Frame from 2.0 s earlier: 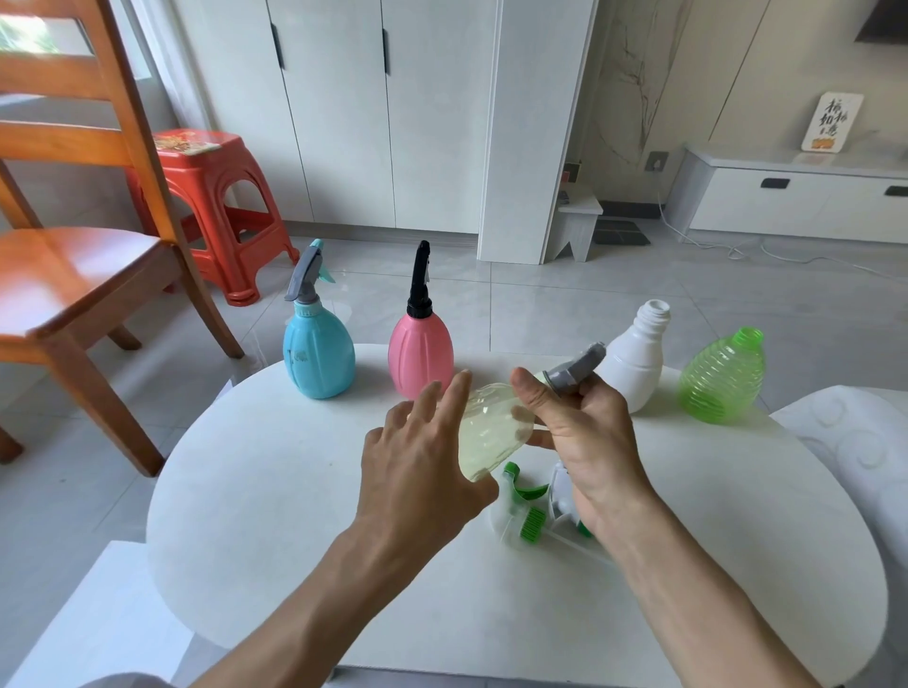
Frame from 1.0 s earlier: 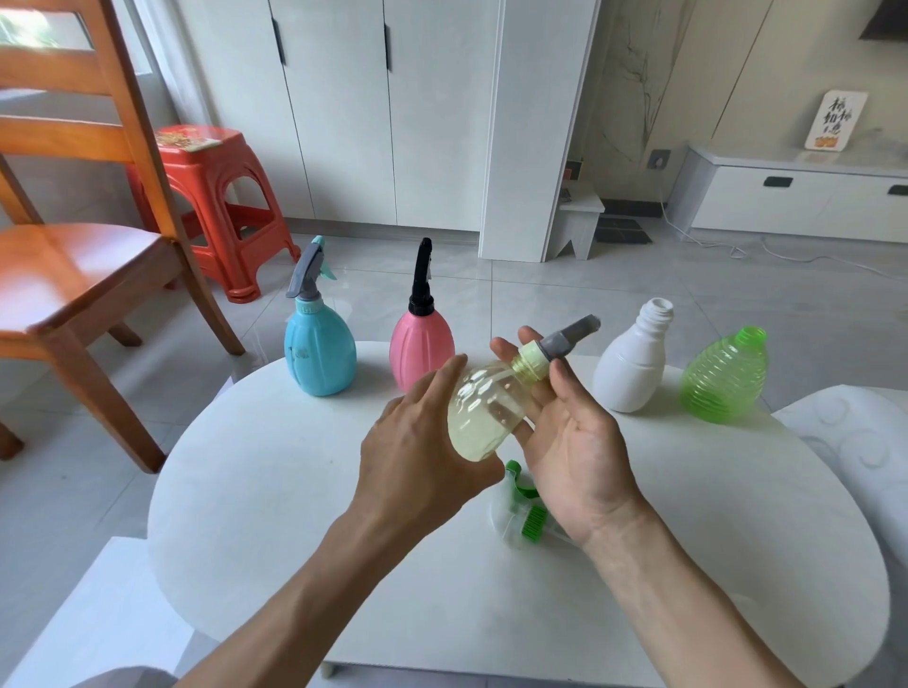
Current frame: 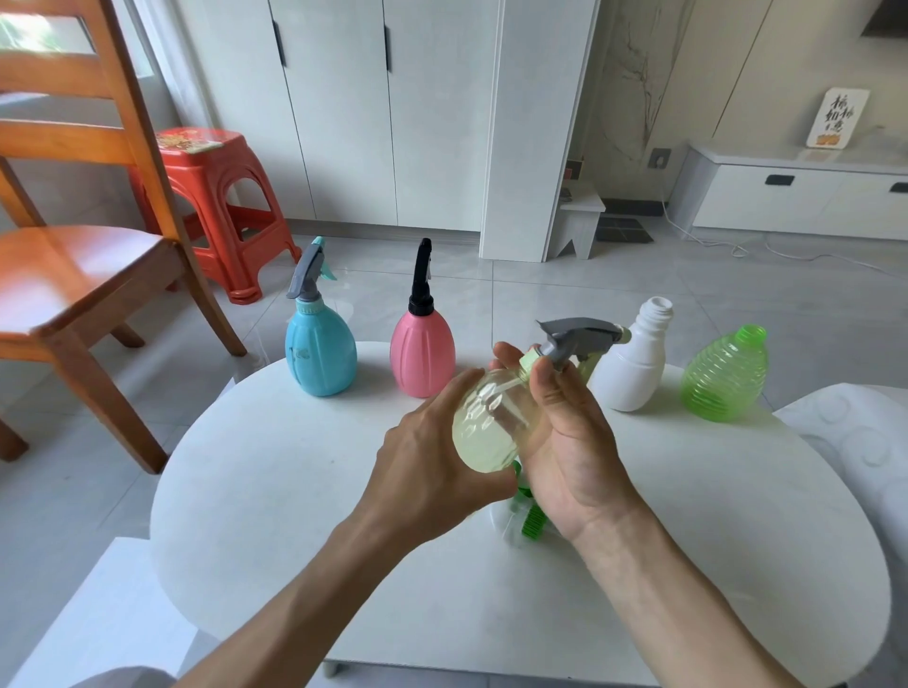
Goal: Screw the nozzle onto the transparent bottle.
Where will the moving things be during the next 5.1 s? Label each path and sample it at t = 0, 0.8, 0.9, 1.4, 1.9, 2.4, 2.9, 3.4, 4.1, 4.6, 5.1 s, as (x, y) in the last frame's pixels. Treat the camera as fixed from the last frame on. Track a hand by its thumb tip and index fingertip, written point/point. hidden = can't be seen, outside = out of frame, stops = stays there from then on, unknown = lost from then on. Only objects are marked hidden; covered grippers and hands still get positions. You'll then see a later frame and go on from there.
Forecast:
transparent pale yellow bottle: (495, 417) (491, 415) (489, 413) (488, 412) (502, 413) (503, 406) (518, 405) (520, 415) (500, 400) (522, 336) (520, 350)
grey spray nozzle: (573, 339) (569, 336) (569, 332) (564, 337) (601, 329) (592, 321) (619, 315) (614, 315) (591, 334) (557, 232) (540, 259)
left hand: (518, 478)/(496, 369) (516, 479)/(498, 370) (516, 474)/(492, 363) (512, 471)/(473, 360) (518, 492)/(491, 350) (509, 475)/(478, 354) (526, 471)/(492, 347) (533, 490)/(519, 372) (506, 458)/(468, 349) (490, 447)/(470, 383) (501, 446)/(494, 386)
right hand: (533, 360)/(523, 351) (527, 363)/(507, 347) (535, 357)/(509, 339) (525, 365)/(510, 352) (576, 344)/(554, 330) (563, 347)/(558, 343) (592, 332)/(561, 301) (577, 338)/(560, 327) (532, 361)/(533, 334) (514, 296)/(537, 278) (512, 322)/(529, 300)

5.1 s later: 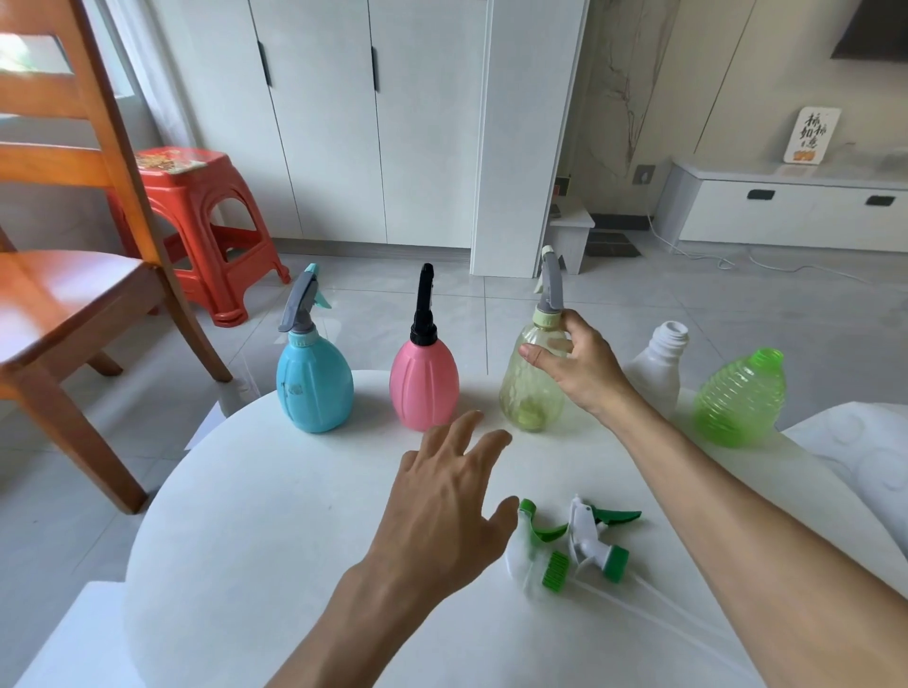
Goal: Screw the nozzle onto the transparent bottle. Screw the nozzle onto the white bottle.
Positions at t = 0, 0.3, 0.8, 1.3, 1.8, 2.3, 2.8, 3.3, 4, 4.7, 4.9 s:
white bottle: (655, 372) (655, 372) (655, 372) (647, 389) (623, 478) (511, 473) (480, 455) (488, 469) (537, 485) (561, 506) (559, 506)
translucent nozzle with light green trigger: (529, 549) (529, 549) (529, 549) (529, 549) (529, 549) (527, 548) (639, 410) (813, 389) (642, 410) (655, 401) (655, 402)
left hand: (519, 492)/(508, 423) (528, 495)/(520, 430) (535, 484)/(530, 412) (520, 482)/(504, 402) (616, 571)/(561, 395) (481, 526)/(482, 408) (457, 518)/(457, 398) (457, 527)/(464, 409) (510, 546)/(508, 418) (550, 580)/(531, 436) (549, 583)/(531, 439)
right hand: (520, 350)/(536, 326) (520, 366)/(540, 327) (608, 382)/(626, 379) (632, 360)/(651, 345) (625, 424)/(618, 418) (535, 589)/(536, 542) (645, 441)/(652, 428) (793, 383)/(789, 383) (627, 439)/(613, 410) (644, 446)/(595, 404) (644, 452)/(595, 407)

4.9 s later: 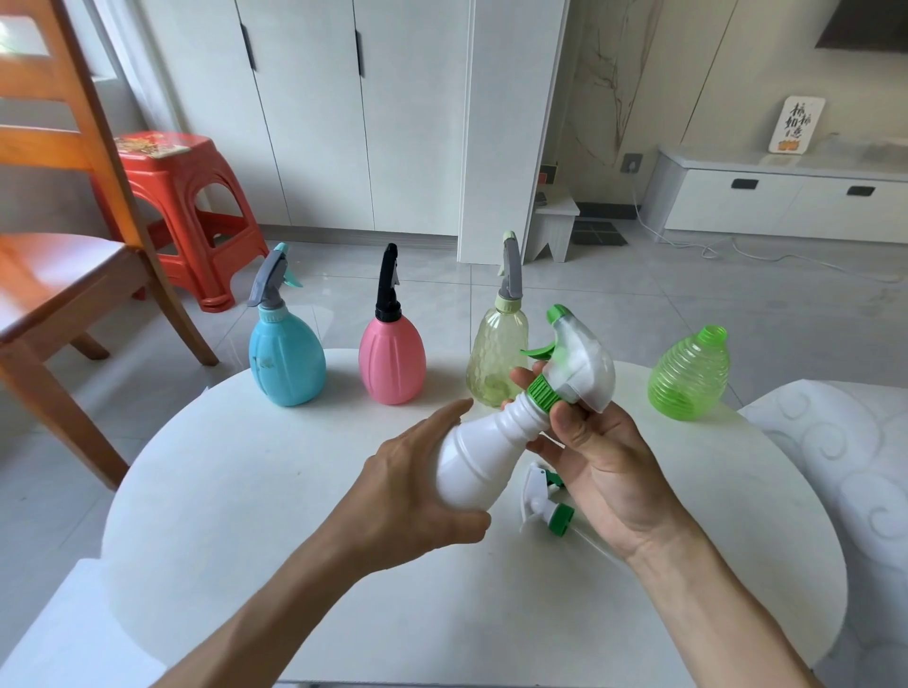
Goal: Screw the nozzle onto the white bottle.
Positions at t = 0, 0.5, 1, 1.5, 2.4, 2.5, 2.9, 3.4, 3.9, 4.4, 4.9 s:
white bottle: (485, 454) (489, 454) (481, 437) (481, 432) (483, 440) (487, 439) (479, 420) stops
translucent nozzle with light green trigger: (575, 363) (581, 370) (594, 393) (587, 370) (592, 381) (598, 386) (577, 374) (590, 385) (586, 368) (585, 349) (586, 351)
left hand: (485, 529)/(477, 403) (489, 526)/(473, 403) (462, 493)/(454, 380) (464, 495)/(447, 380) (465, 496)/(457, 386) (461, 496)/(459, 387) (455, 481)/(444, 376) (462, 485)/(448, 386) (468, 480)/(450, 375) (484, 483)/(460, 372) (488, 489)/(464, 372)
right hand: (557, 404)/(527, 370) (552, 406)/(529, 373) (526, 384)/(527, 392) (553, 393)/(535, 385) (541, 381)/(547, 359) (540, 380)/(557, 357) (551, 375)/(515, 417) (541, 379)/(515, 351) (528, 387)/(511, 371) (553, 383)/(516, 364) (547, 378)/(533, 348)

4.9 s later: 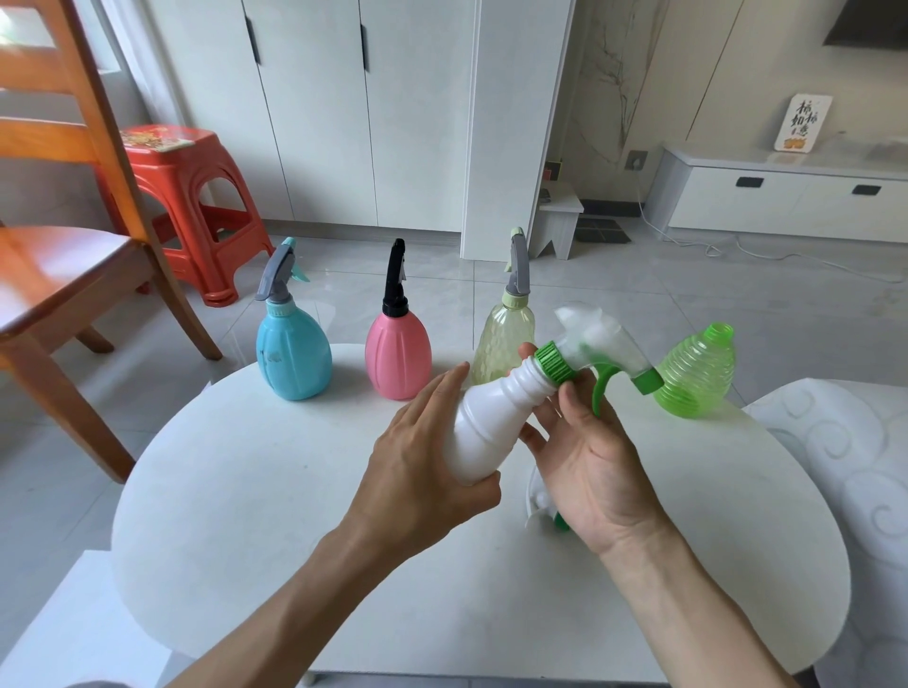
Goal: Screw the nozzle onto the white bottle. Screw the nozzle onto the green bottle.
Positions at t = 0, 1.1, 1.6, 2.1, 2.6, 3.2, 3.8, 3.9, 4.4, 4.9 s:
white bottle: (492, 418) (486, 420) (497, 431) (512, 434) (502, 434) (510, 420) (624, 343) (610, 355) stops
translucent nozzle with light green trigger: (597, 346) (589, 357) (600, 359) (618, 356) (602, 340) (593, 316) (689, 241) (641, 264) (630, 272) (630, 272)
left hand: (496, 483)/(473, 367) (472, 475)/(452, 363) (493, 499)/(485, 377) (538, 525)/(489, 357) (518, 515)/(495, 367) (534, 486)/(501, 364) (525, 446)/(493, 363) (522, 459)/(501, 378) (523, 479)/(515, 400) (517, 479)/(516, 406)
right hand: (556, 373)/(542, 343) (558, 377)/(537, 349) (577, 369)/(539, 345) (598, 369)/(564, 354) (585, 361)/(548, 355) (535, 363)/(521, 346) (621, 317)/(642, 297) (603, 335)/(622, 314) (601, 339)/(628, 316) (665, 360)/(734, 339)

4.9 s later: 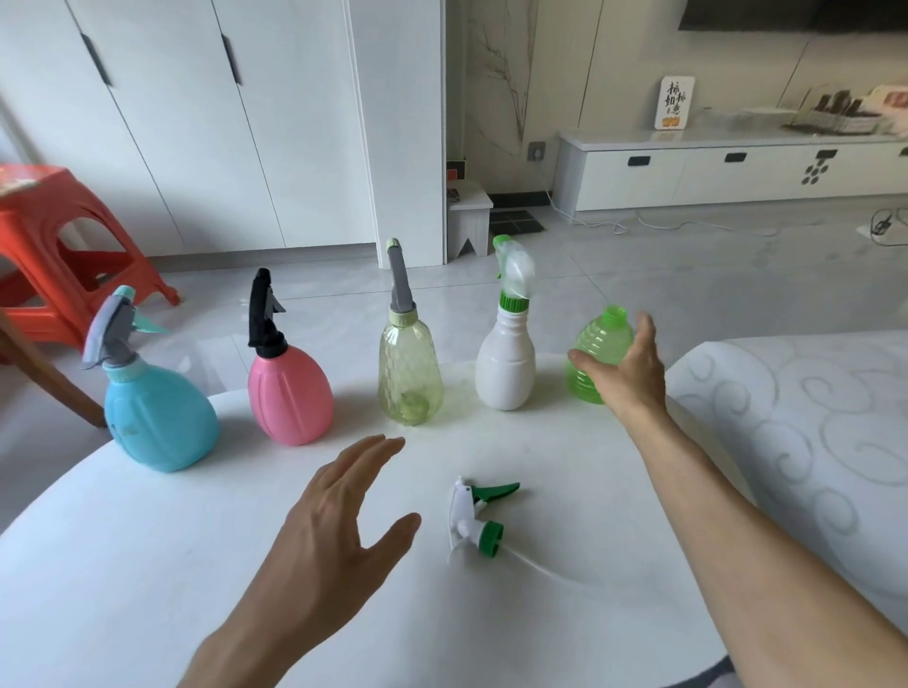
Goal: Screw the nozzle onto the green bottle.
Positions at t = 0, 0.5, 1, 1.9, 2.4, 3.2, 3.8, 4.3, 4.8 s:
green ribbed bottle: (600, 355) (612, 341) (384, 528) (346, 488) (356, 498) (361, 518) (377, 529) (382, 545) (379, 516)
white nozzle with dark green trigger: (470, 514) (470, 514) (470, 514) (521, 383) (593, 354) (465, 394) (463, 386) (464, 397) (473, 402)
left hand: (421, 524)/(410, 440) (423, 515)/(388, 422) (461, 588)/(368, 409) (359, 544)/(334, 417) (373, 549)/(342, 422) (397, 563)/(363, 420) (418, 587)/(384, 433) (427, 590)/(391, 441) (429, 566)/(379, 420)
right hand: (571, 352)/(631, 321) (581, 324)/(621, 306) (379, 529)/(391, 454) (529, 401)/(522, 404) (582, 365)/(568, 351) (452, 435)/(427, 407) (462, 427)/(423, 413) (447, 440)/(422, 430) (456, 421)/(427, 420)

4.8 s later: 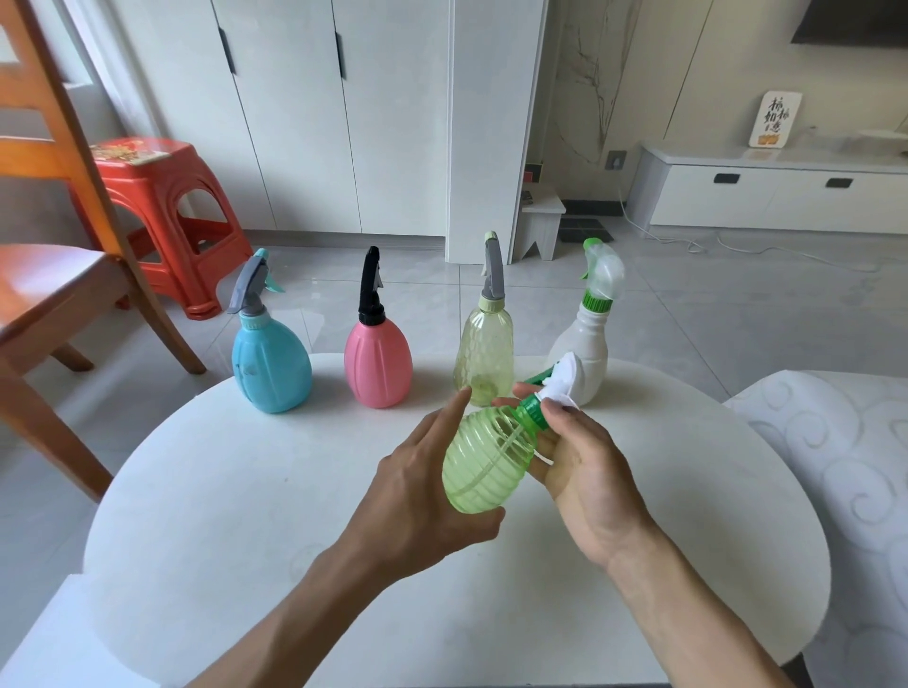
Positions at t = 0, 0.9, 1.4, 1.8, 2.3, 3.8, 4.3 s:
green ribbed bottle: (488, 457) (488, 453) (504, 451) (507, 444) (510, 446) (683, 356) (664, 368)
white nozzle with dark green trigger: (558, 384) (553, 393) (587, 358) (585, 351) (600, 347) (735, 274) (695, 293)
left hand: (504, 521)/(473, 387) (497, 516)/(469, 392) (516, 526)/(481, 371) (505, 507)/(466, 371) (526, 523)/(473, 374) (522, 502)/(492, 393) (524, 518)/(529, 427)
right hand: (544, 397)/(515, 395) (542, 401)/(511, 398) (568, 393)/(535, 360) (572, 382)/(542, 374) (585, 378)/(556, 369) (714, 299)/(719, 295) (675, 324)/(689, 313)

